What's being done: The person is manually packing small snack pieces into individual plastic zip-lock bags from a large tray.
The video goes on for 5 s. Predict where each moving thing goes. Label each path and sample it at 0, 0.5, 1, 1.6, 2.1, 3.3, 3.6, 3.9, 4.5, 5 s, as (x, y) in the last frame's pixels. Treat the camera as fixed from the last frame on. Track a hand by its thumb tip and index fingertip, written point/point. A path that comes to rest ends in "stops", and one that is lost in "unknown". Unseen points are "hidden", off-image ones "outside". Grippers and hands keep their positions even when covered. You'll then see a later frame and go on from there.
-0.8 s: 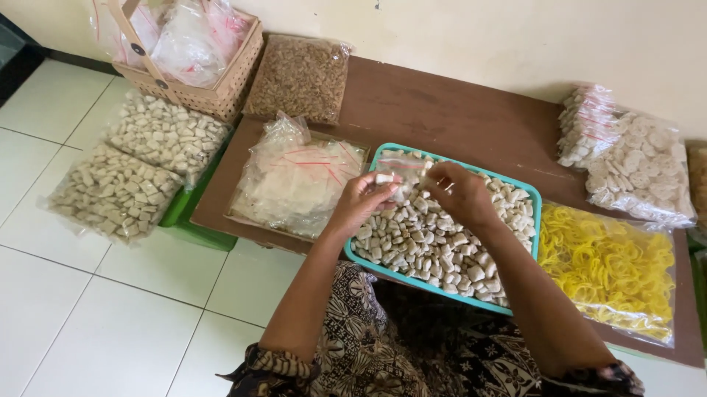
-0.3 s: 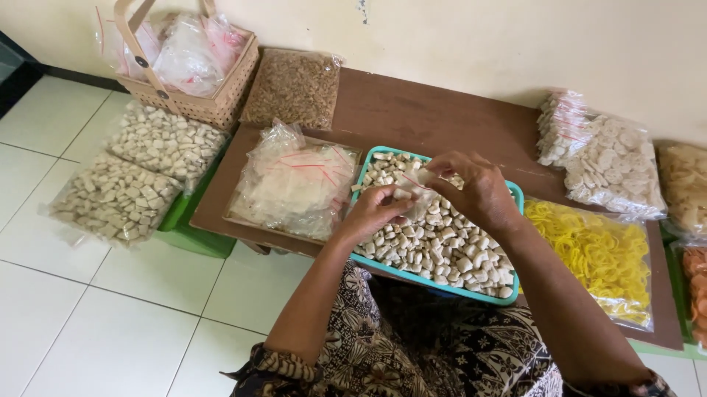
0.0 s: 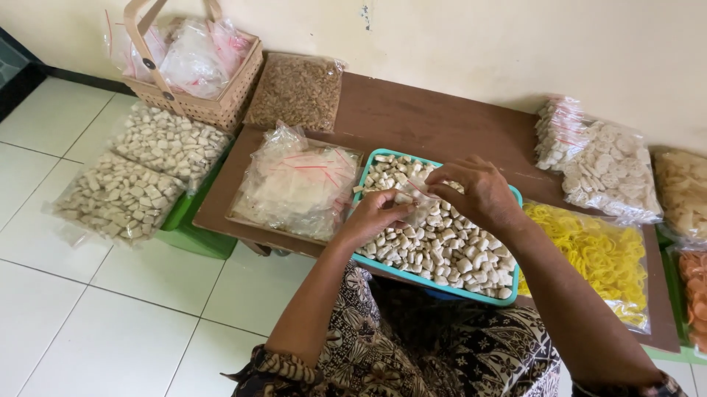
small clear zip-lock bag of snack pieces: (414, 202) (416, 203) (417, 205) (409, 201) (383, 184) (410, 205) (410, 207) (412, 210) (413, 209) (405, 198)
left hand: (412, 209)/(411, 204) (413, 209)/(413, 202) (414, 210)/(416, 202) (403, 203)/(408, 194) (383, 188)/(384, 175) (404, 209)/(408, 196) (406, 210)/(409, 199) (408, 210)/(411, 198) (412, 212)/(411, 198) (408, 197)/(411, 187)
right hand: (433, 186)/(430, 183) (432, 200)/(433, 189) (437, 202)/(437, 194) (428, 200)/(429, 198) (422, 198)/(413, 190) (421, 187)/(422, 184) (417, 193)/(423, 186) (416, 196)/(424, 193) (429, 201)/(427, 197) (416, 189)/(404, 163)

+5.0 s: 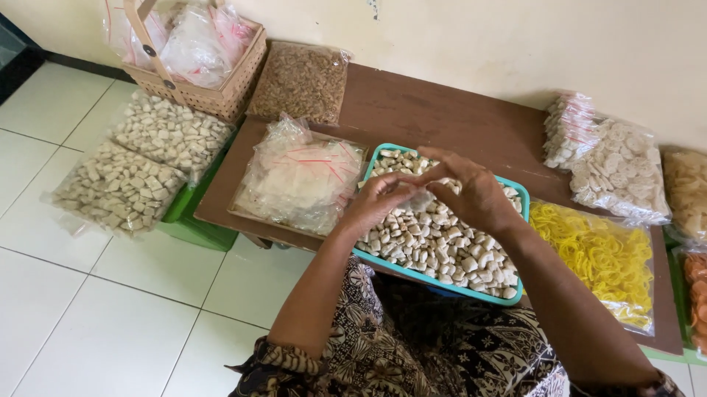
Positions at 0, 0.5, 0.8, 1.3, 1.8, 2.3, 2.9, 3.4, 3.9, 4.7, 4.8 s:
small clear zip-lock bag of snack pieces: (415, 196) (392, 189) (402, 194) (418, 206) (416, 213) (423, 213) (432, 219) (465, 219) (480, 221) (484, 214) (484, 212)
left hand: (419, 195)/(422, 184) (386, 173)/(392, 174) (394, 180)/(400, 179) (418, 192)/(425, 191) (417, 193)/(424, 194) (419, 197)/(428, 197) (441, 197)/(453, 196) (487, 199)/(499, 199) (515, 198)/(523, 195) (520, 209)/(516, 197) (523, 206)/(521, 198)
right hand: (428, 187)/(416, 160) (441, 196)/(434, 189) (444, 184)/(446, 176) (443, 185)/(441, 179) (434, 197)/(432, 191) (445, 207)/(434, 194) (470, 214)/(459, 205) (508, 206)/(500, 206) (524, 223)/(517, 206) (534, 203)/(525, 196) (532, 201)/(526, 193)

